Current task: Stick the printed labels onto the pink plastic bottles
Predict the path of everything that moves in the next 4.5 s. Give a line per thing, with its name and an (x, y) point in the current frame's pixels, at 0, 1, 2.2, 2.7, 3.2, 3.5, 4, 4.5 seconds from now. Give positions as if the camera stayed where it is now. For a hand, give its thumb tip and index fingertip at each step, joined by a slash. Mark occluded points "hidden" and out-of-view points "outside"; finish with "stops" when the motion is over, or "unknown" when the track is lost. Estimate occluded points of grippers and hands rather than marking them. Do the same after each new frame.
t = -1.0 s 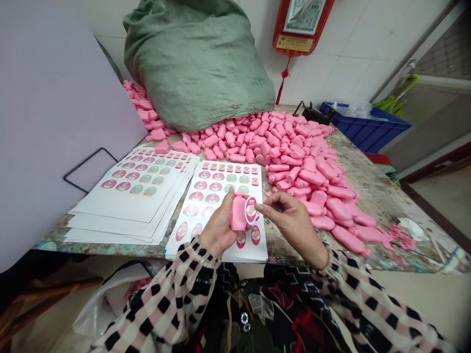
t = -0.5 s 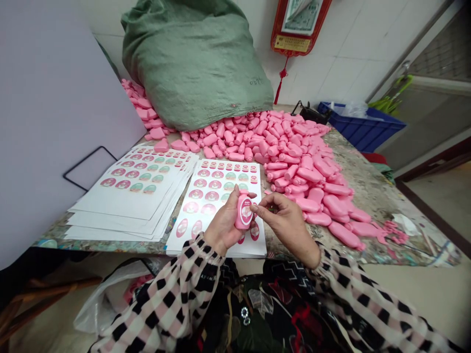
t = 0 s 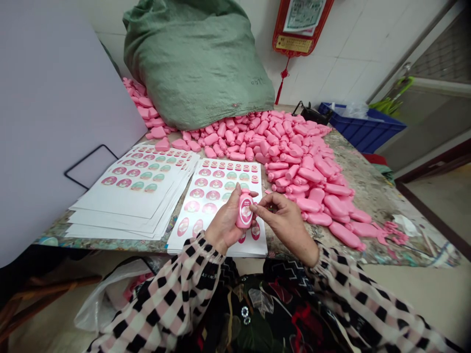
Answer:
pink plastic bottle: (245, 211) (249, 213) (199, 272) hidden hidden hidden hidden hidden
pink plastic bottle: (318, 219) (318, 219) (318, 219) (318, 219) (316, 216) (280, 233) (252, 216) (253, 222)
oval pink printed label: (247, 210) (250, 213) (196, 274) hidden hidden hidden hidden hidden
small thin metal tool: hidden hidden hidden (298, 233) (286, 221) (279, 214) (269, 204) (264, 204)
left hand: (239, 184)/(257, 195) (251, 192)/(260, 196) (201, 258)/(207, 251) unknown
right hand: (255, 206)/(259, 211) (258, 207)/(263, 212) (250, 244)/(250, 229) (298, 235)/(293, 232) (320, 226)/(310, 214) (278, 238)/(277, 222) (271, 206)/(267, 206) (266, 204)/(265, 206)

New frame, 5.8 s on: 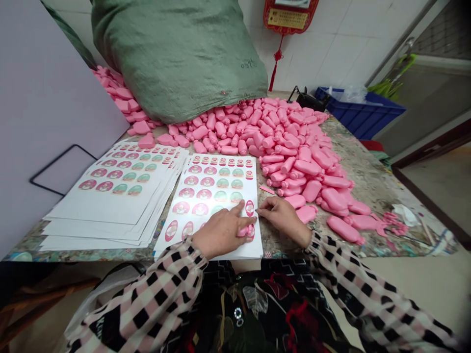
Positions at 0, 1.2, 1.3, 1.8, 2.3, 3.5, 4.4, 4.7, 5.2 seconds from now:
oval pink printed label: (249, 208) (249, 208) (249, 208) (249, 208) (249, 208) (248, 208) (240, 224) (238, 227) (239, 231)
small thin metal tool: (259, 210) (258, 201) (258, 201) (258, 200) (260, 206) hidden hidden hidden hidden
left hand: (252, 239)/(257, 221) (252, 240)/(257, 221) (252, 240)/(256, 221) (252, 240)/(257, 221) (254, 240)/(256, 222) (253, 242)/(258, 223) (225, 200)/(250, 205) (226, 199)/(251, 205) (227, 205)/(247, 210)
right hand: (258, 211)/(260, 213) (257, 201)/(257, 203) (257, 201)/(257, 203) (258, 200)/(257, 202) (261, 207)/(261, 209) (254, 204)/(259, 209) (247, 224)/(255, 225) (246, 227)/(252, 229) (247, 228)/(253, 231)

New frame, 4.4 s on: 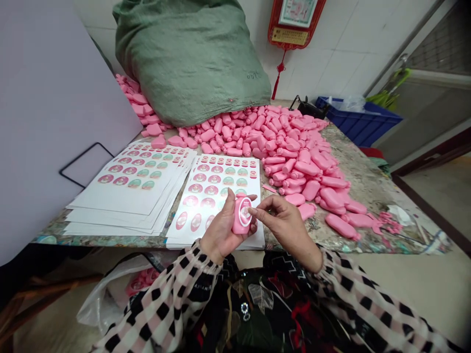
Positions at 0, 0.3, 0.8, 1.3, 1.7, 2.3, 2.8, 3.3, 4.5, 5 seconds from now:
pink plastic bottle: (241, 215) (242, 216) (243, 217) (244, 222) (219, 247) hidden hidden hidden hidden hidden
pink plastic bottle: (305, 211) (305, 211) (305, 211) (305, 211) (305, 211) (297, 215) (228, 252) (241, 230) stops
oval pink printed label: (245, 212) (243, 215) (244, 219) (245, 222) (217, 256) hidden hidden hidden hidden hidden
small thin metal tool: hidden hidden hidden (271, 209) (283, 218) (272, 230) (260, 243) (262, 216) (264, 225) (261, 221)
left hand: (232, 191)/(254, 197) (233, 191)/(255, 197) (234, 195)/(251, 201) (257, 228)/(253, 213) (236, 241)/(231, 235) (146, 279)/(144, 277) (241, 242)/(245, 247) (247, 236)/(246, 221) stops
right hand: (252, 211)/(259, 213) (250, 213)/(255, 217) (251, 215)/(256, 220) (264, 216)/(268, 208) (278, 219)/(277, 216) (306, 222)/(297, 214) (266, 246)/(254, 232) (264, 216)/(262, 217) (265, 225)/(264, 229) (259, 221)/(262, 223)

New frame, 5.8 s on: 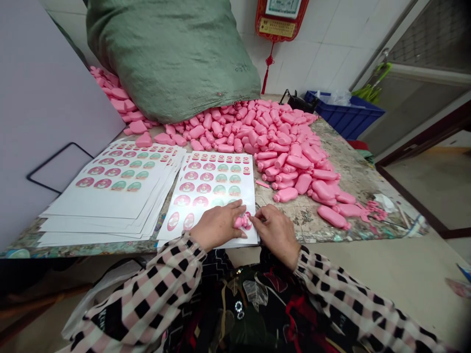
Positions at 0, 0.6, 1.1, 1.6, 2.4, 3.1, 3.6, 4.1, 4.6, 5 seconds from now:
pink plastic bottle: (241, 223) (252, 250) (254, 249) (252, 250) (242, 227) (242, 227) (242, 227) (245, 234) (155, 286) hidden
oval pink printed label: (247, 221) (248, 221) (248, 221) (248, 208) (245, 227) (244, 228) (245, 233) (245, 235) (154, 290) hidden
left hand: (246, 236)/(248, 209) (253, 259)/(259, 231) (255, 254)/(260, 223) (254, 256)/(261, 229) (233, 203)/(255, 212) (231, 202)/(254, 211) (248, 215)/(251, 214) (254, 227)/(253, 225) (161, 267)/(167, 267) (154, 282)/(155, 269)
right hand: (255, 217)/(258, 221) (253, 217)/(258, 221) (253, 215)/(259, 219) (254, 204)/(259, 207) (255, 223)/(257, 226) (251, 224)/(254, 226) (253, 225)/(255, 228) (260, 219)/(266, 212) (288, 205)/(280, 197) (281, 203)/(278, 192)

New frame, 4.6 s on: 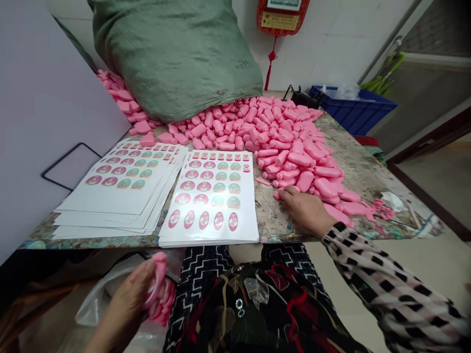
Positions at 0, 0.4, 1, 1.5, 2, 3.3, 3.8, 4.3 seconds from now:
pink plastic bottle: (286, 192) (284, 193) (206, 237) (222, 234) stops
small thin metal tool: hidden hidden (247, 215) (242, 213) (243, 213) (241, 227) (242, 213) (241, 217)
left hand: (160, 260)/(167, 261) (154, 275)/(156, 263) (222, 237)/(220, 237) (225, 235)/(229, 228) stops
right hand: (288, 202)/(280, 194) (280, 201)/(278, 190) (249, 216)/(244, 214) (244, 213)/(244, 214) (244, 213)/(245, 214) (243, 229)/(243, 231) (244, 214)/(244, 217) (245, 218)/(245, 221)

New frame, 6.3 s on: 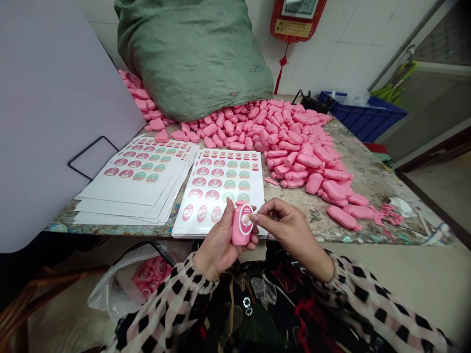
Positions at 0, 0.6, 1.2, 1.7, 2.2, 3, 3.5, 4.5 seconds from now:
pink plastic bottle: (241, 225) (244, 224) (246, 226) (198, 248) hidden hidden hidden hidden
pink plastic bottle: (343, 218) (343, 218) (343, 218) (337, 215) (296, 222) (211, 236) (219, 223) (221, 222)
oval pink printed label: (246, 220) (246, 224) (247, 228) (198, 252) hidden hidden hidden hidden
left hand: (233, 201)/(255, 210) (234, 199)/(257, 207) (256, 220)/(257, 213) (213, 239)/(209, 236) (145, 272)/(144, 268) (223, 245)/(223, 234) (224, 228)/(223, 216) (224, 229)/(222, 212)
right hand: (254, 216)/(261, 219) (253, 221)/(258, 223) (260, 222)/(263, 224) (330, 218)/(328, 212) unknown

